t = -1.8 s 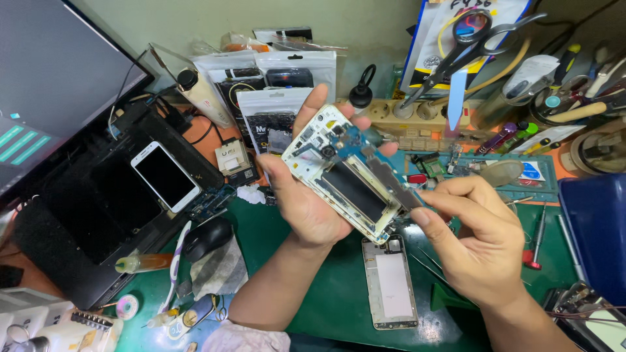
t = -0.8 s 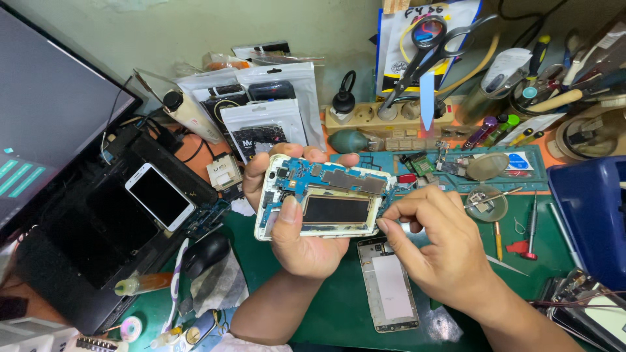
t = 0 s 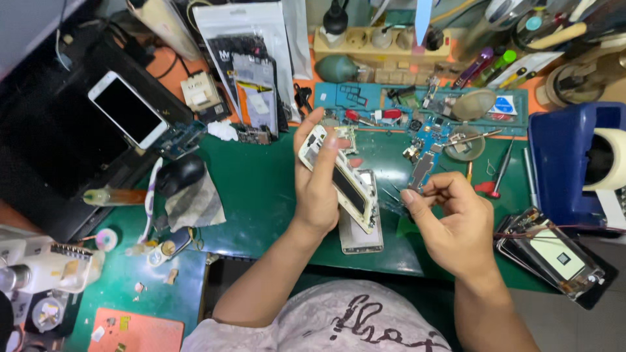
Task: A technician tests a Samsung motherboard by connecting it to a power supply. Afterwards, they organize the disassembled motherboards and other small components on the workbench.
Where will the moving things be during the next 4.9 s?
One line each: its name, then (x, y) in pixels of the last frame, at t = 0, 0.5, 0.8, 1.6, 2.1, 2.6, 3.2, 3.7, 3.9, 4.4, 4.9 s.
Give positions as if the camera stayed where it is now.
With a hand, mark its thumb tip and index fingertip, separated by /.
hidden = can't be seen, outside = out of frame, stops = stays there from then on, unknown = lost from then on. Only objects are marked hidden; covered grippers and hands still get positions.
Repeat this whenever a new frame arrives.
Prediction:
blue phone motherboard: (425, 159) (441, 175) (421, 191) (377, 227) (310, 196) (286, 215) (284, 199) stops
white phone midframe: (339, 181) (334, 200) (331, 205) (345, 226) (345, 226) (336, 203) (344, 194) hidden hidden hidden hidden
white-bezel phone display panel: (347, 188) (332, 207) (327, 211) (329, 206) (331, 203) (330, 205) (344, 193) (357, 197) (358, 199) (363, 203) (365, 207)
left hand: (332, 142)/(320, 116) (323, 160)/(323, 152) (333, 174)/(318, 159) (363, 199)/(369, 167) (299, 160)/(295, 143) (287, 194)/(281, 174) (328, 209)/(338, 188) (335, 203)/(347, 185) (335, 204)/(349, 186) (338, 208)/(353, 190) (335, 210)/(354, 196)
right hand: (413, 193)/(428, 191) (437, 201)/(444, 194) (420, 221)/(423, 212) (390, 244)/(378, 237) (385, 221)/(387, 209) (341, 215)/(362, 194) (333, 233)/(339, 212) (397, 211)/(394, 195) (394, 214)/(395, 197) (401, 227)/(402, 205) (400, 235)/(400, 210)

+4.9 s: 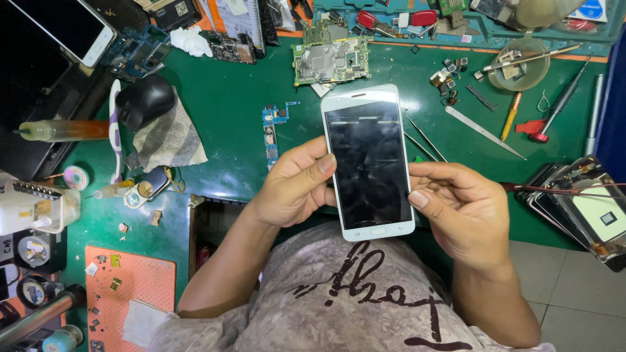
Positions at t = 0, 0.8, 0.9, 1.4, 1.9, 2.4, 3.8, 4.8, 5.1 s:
white phone midframe: hidden hidden hidden (415, 205) (395, 190) (406, 172) (445, 169) (433, 176) (429, 181)
white-bezel phone display panel: (369, 162) (384, 187) (385, 191) (391, 193) (368, 189) (358, 181) (341, 184) (339, 183) (336, 179)
left hand: (330, 163)/(356, 144) (343, 190)/(358, 168) (346, 195)/(362, 173) (359, 175)/(366, 137) (364, 202)/(375, 135) (348, 170)/(384, 150) (322, 168)/(375, 158) (321, 143)/(375, 150) (315, 132)/(379, 150)
right hand: (411, 197)/(414, 165) (419, 200)/(400, 188) (420, 206)/(402, 191) (414, 222)/(402, 202) (390, 222)/(396, 194) (416, 199)/(418, 156) (471, 225)/(479, 186) (460, 222)/(467, 185) (455, 220)/(464, 182)

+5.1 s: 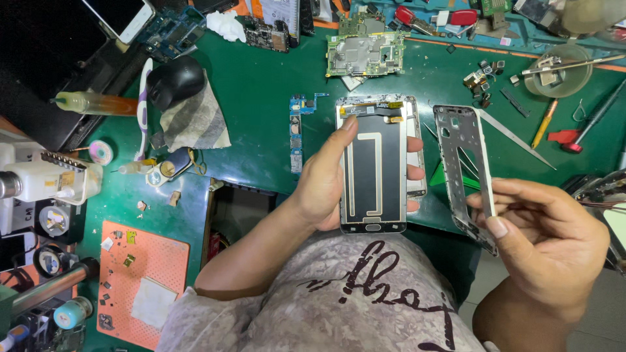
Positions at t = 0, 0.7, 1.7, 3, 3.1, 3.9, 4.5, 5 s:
white phone midframe: (466, 178) (455, 157) (426, 148) (419, 163) (419, 163) (419, 172) (418, 172) hidden
white-bezel phone display panel: (373, 168) (372, 158) (384, 157) (419, 162) (419, 162) (422, 172) (421, 171) (416, 165)
left hand: (354, 120)/(416, 143) (349, 128)/(394, 125) (369, 142)/(396, 124) (383, 150)/(377, 112) (384, 153)/(378, 110) (383, 152)/(386, 93) (377, 150)/(379, 91) (377, 148)/(374, 89)
right hand: (487, 220)/(498, 183) (492, 190)/(494, 161) (425, 208)/(440, 187) (443, 198)/(454, 162) (442, 199)/(454, 163) (458, 199)/(452, 163) (463, 209)/(453, 165) (437, 232)/(449, 164)

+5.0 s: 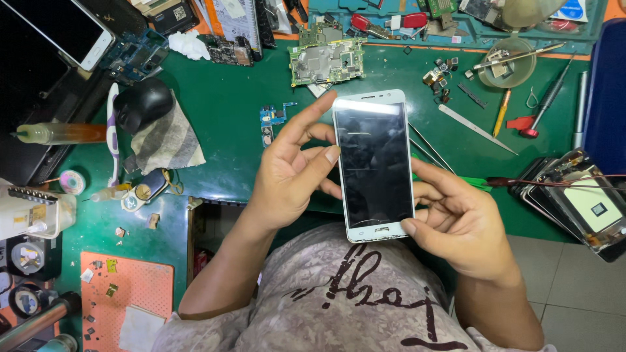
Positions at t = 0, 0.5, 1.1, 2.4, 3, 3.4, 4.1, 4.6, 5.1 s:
blue phone motherboard: (268, 132) (268, 132) (268, 132) (295, 170) (364, 180) (389, 170) (385, 148) (388, 141) (391, 154)
white-bezel phone display panel: (375, 165) (375, 163) (379, 176) (320, 164) (329, 132) stops
tiny black camera module: hidden hidden hidden hidden hidden hidden (410, 132) (405, 128) (400, 123)
left hand: (337, 152)/(329, 96) (337, 151)/(329, 96) (343, 151)/(335, 110) (302, 190)/(300, 163) (364, 207)/(368, 141) (385, 200)/(390, 137) (375, 166)/(383, 119) (382, 158)/(393, 131) (382, 161)/(396, 154)
right hand: (405, 228)/(410, 161) (410, 230)/(413, 163) (408, 208)/(410, 176) (332, 186)/(336, 165) (393, 158)/(391, 153) (402, 144)/(406, 144) (428, 135)/(430, 133) (430, 140)/(432, 121) (422, 152)/(435, 132)

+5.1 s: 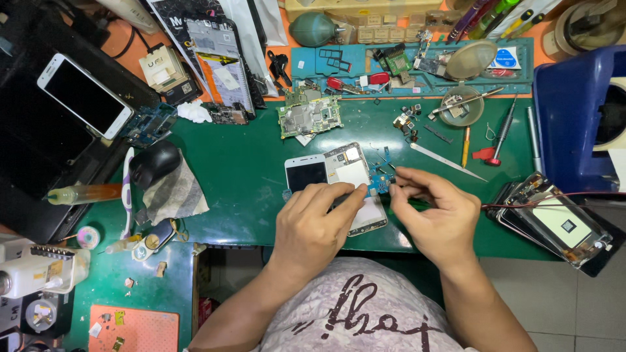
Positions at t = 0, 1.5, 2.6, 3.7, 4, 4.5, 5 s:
blue phone motherboard: (364, 191) (350, 185) (294, 129) stops
white phone midframe: hidden hidden hidden (266, 196) (267, 194) (268, 193) (309, 197)
white-bezel phone display panel: (306, 176) (306, 176) (306, 176) (252, 207) (254, 205) (256, 205) (308, 204)
gold phone back cover: (354, 181) (354, 181) (354, 181) (332, 198) (331, 196) (334, 199) (333, 192)
left hand: (356, 198)/(367, 191) (360, 195)/(356, 168) (325, 185)/(296, 145) (233, 189)/(275, 162) (235, 183)/(275, 160) (237, 180)/(277, 160) (296, 186)/(292, 158)
right hand: (392, 187)/(401, 170) (420, 155)/(413, 133) (378, 217)/(383, 207) (341, 229)/(363, 199) (337, 225)/(367, 187) (346, 222)/(369, 194) (364, 204)/(358, 184)

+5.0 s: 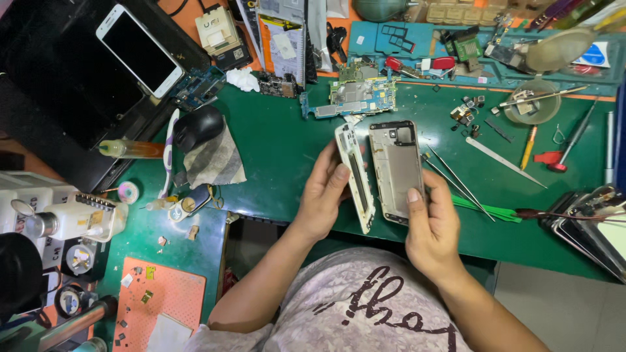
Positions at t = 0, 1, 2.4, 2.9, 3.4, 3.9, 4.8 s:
white phone midframe: (355, 178) (338, 173) hidden hidden hidden hidden (368, 184)
white-bezel phone display panel: (358, 184) (335, 178) hidden hidden hidden hidden (372, 193)
gold phone back cover: (397, 173) (446, 170) (376, 185) (370, 194) (341, 174) (356, 179) (402, 173)
small SIM card tray: hidden (386, 200) (386, 200) (386, 200) (385, 197) (421, 175) (528, 108)
left hand: (344, 165)/(341, 137) (312, 154)/(349, 139) (367, 199)/(362, 146) (368, 200)/(351, 144) (327, 167)/(325, 133) (343, 171)/(340, 139) (344, 183)/(360, 155)
right hand: (416, 191)/(412, 170) (480, 194)/(458, 157) (375, 233)/(384, 190) (404, 225)/(384, 189) (388, 208)/(392, 199) (500, 157)/(502, 153) (412, 235)/(412, 181)

